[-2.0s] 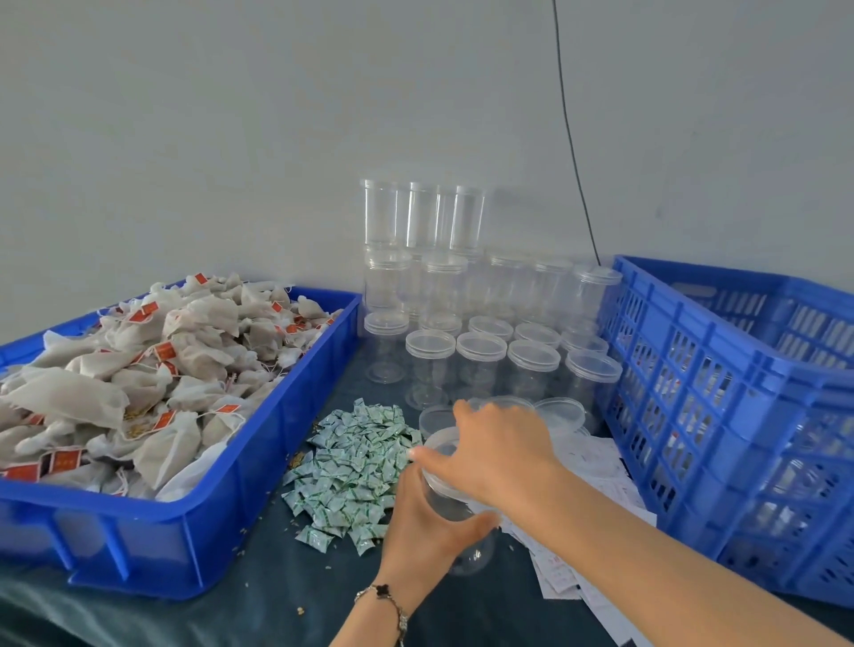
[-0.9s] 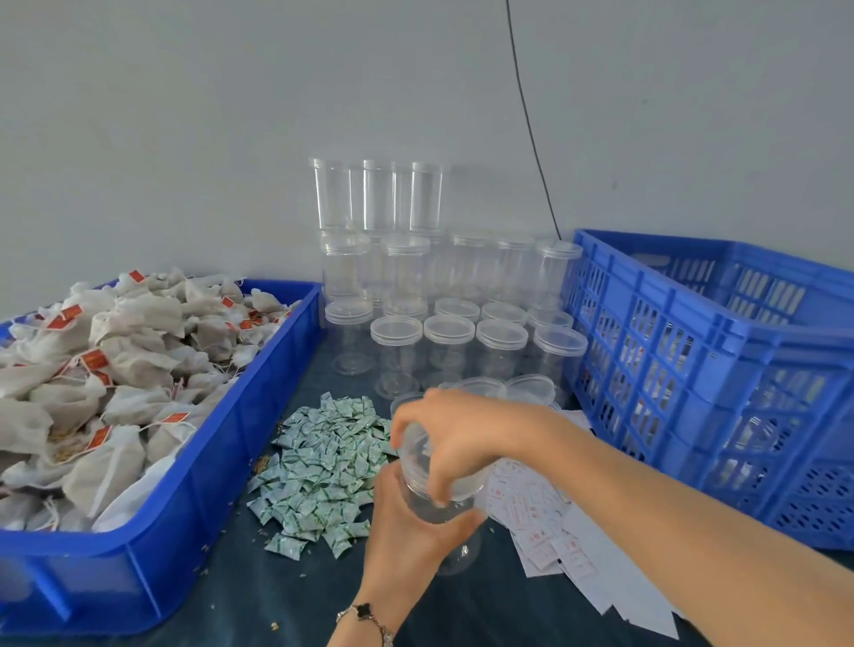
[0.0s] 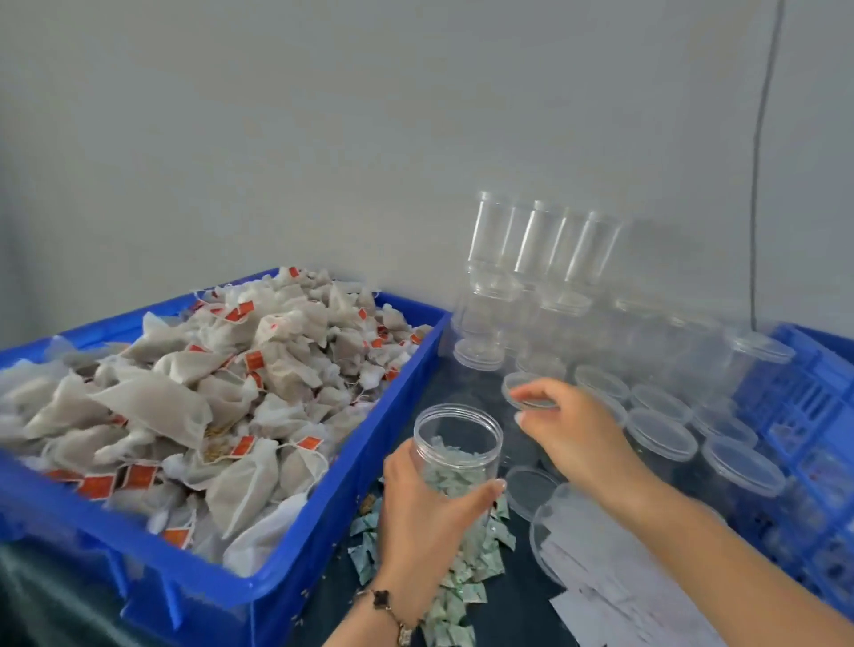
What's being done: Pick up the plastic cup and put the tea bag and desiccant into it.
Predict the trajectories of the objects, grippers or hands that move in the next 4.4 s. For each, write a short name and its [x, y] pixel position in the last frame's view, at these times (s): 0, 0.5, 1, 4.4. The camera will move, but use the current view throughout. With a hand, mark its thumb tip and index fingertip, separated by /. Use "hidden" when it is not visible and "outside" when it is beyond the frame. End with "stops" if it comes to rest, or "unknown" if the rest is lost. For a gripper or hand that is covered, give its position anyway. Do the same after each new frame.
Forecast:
clear plastic cup: [456, 478] [425, 470] [430, 442] [424, 451]
tea bag with red tag: hidden [358, 376] [404, 329] hidden
left hand: [511, 481]/[441, 426] [462, 492]/[395, 431] [479, 459]/[413, 405] [467, 459]/[391, 422]
right hand: [516, 410]/[503, 391] [373, 385]/[365, 384] [403, 322]/[410, 309] [433, 305]/[433, 301]

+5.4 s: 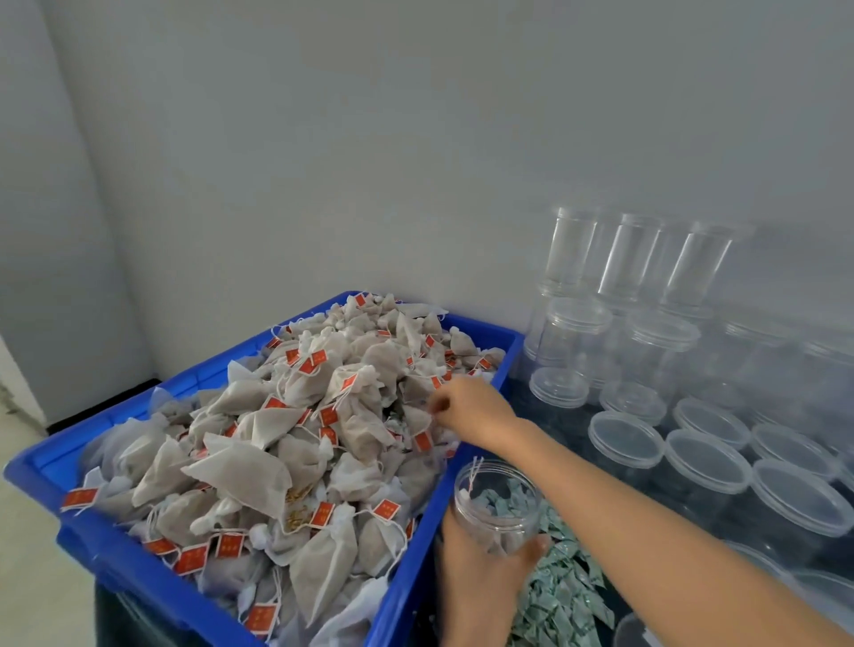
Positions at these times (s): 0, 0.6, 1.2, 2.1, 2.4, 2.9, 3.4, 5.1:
clear plastic cup: [495, 520] [565, 572] outside outside outside outside outside hidden
tea bag with red tag: [424, 411] [560, 571] hidden hidden hidden hidden hidden hidden
green desiccant packet: hidden hidden hidden outside [642, 617] [634, 601] hidden hidden
left hand: [543, 539]/[465, 475] [648, 610]/[537, 515] outside/[504, 616] outside/[523, 622] outside/[542, 630] outside/[521, 619] outside unknown
right hand: [432, 409]/[426, 409] [582, 478]/[573, 494] outside/[581, 602] [660, 644]/[655, 637] [653, 614]/[637, 599] [661, 616]/[651, 622] outside unknown

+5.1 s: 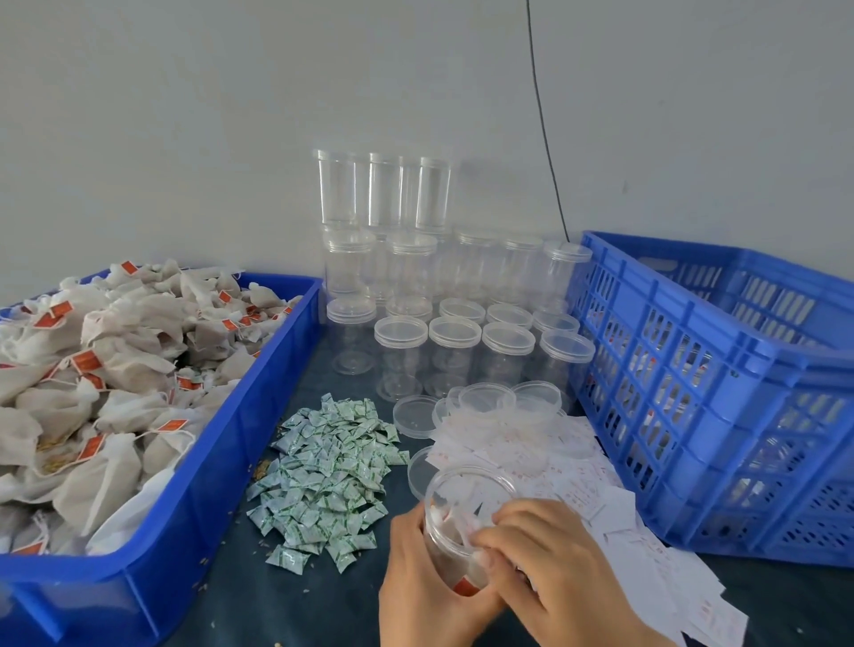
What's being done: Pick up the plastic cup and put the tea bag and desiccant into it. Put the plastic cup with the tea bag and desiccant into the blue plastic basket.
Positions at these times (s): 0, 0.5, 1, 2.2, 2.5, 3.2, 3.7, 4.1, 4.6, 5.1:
clear plastic cup: hidden hidden hidden outside [828, 301] [831, 441] [779, 445] [774, 435] hidden hidden
white paper slip: hidden hidden hidden outside [820, 308] [796, 390] [777, 454] [762, 440] hidden hidden

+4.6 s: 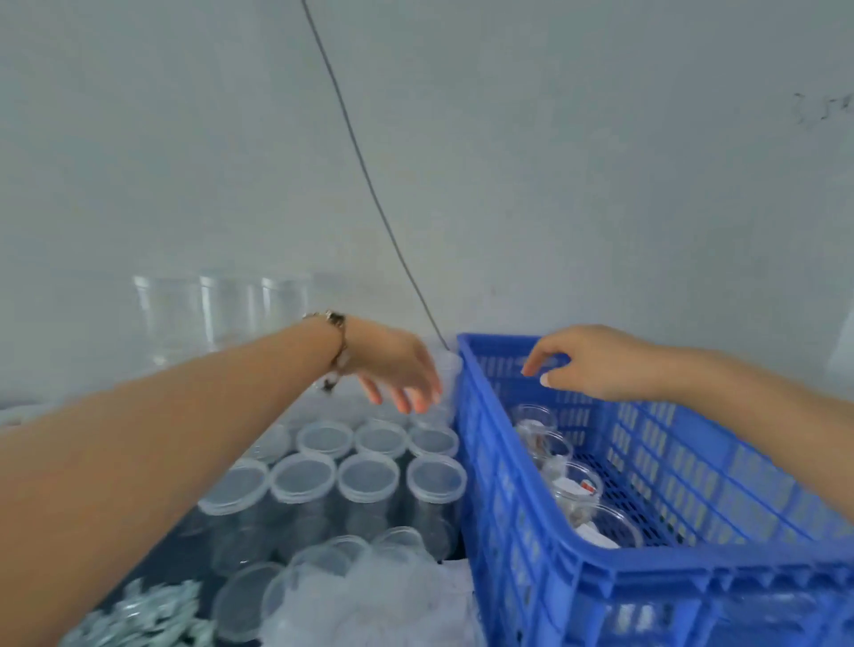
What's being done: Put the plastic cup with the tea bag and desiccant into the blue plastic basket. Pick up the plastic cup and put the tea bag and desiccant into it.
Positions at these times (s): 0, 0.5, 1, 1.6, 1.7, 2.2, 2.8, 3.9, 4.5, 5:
clear plastic cup: [287, 310] [287, 310] [287, 310] [294, 309] [299, 299] [204, 438] outside outside outside outside
clear plastic lid: [284, 280] [284, 280] [284, 280] [292, 276] [296, 267] [175, 387] outside outside outside outside
left hand: [425, 398]/[434, 396] [182, 418]/[192, 378] [289, 349]/[263, 305] [299, 336]/[273, 304] [295, 333]/[267, 298] [246, 429]/[203, 425] outside outside outside outside
right hand: [536, 381]/[513, 377] [330, 379]/[323, 364] [317, 306]/[322, 317] [318, 296]/[324, 299] [322, 295]/[327, 295] [222, 457]/[228, 430] outside outside outside outside

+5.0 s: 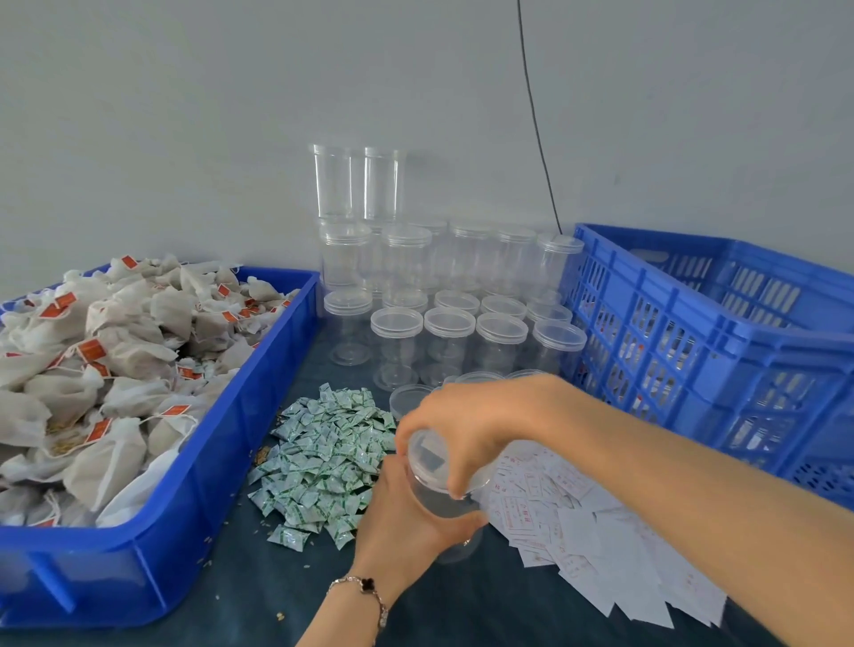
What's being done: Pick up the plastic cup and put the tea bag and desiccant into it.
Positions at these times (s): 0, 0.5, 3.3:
clear plastic cup: [448, 507] [451, 478] [283, 402]
clear plastic lid: [447, 456] [487, 380] hidden
left hand: [489, 518]/[432, 464] [491, 509]/[426, 460] [325, 425]/[265, 383]
right hand: [451, 474]/[395, 435] [469, 390]/[506, 365] [170, 327]/[142, 305]

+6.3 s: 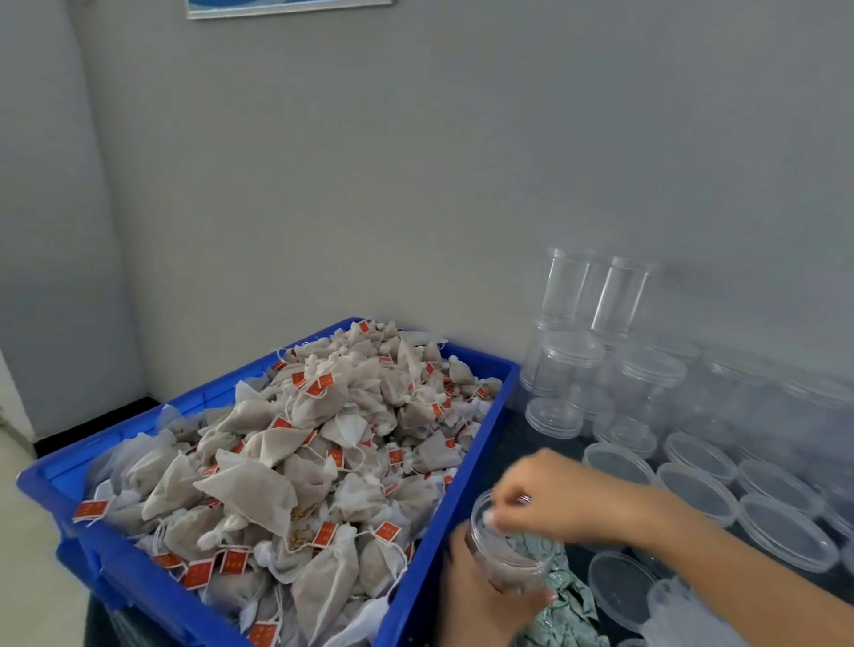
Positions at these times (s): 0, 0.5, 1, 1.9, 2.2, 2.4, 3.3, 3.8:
clear plastic cup: [511, 554] [504, 553] [496, 552] outside outside outside outside outside
tea bag with red tag: hidden hidden [439, 466] [523, 637] [533, 645] outside outside outside

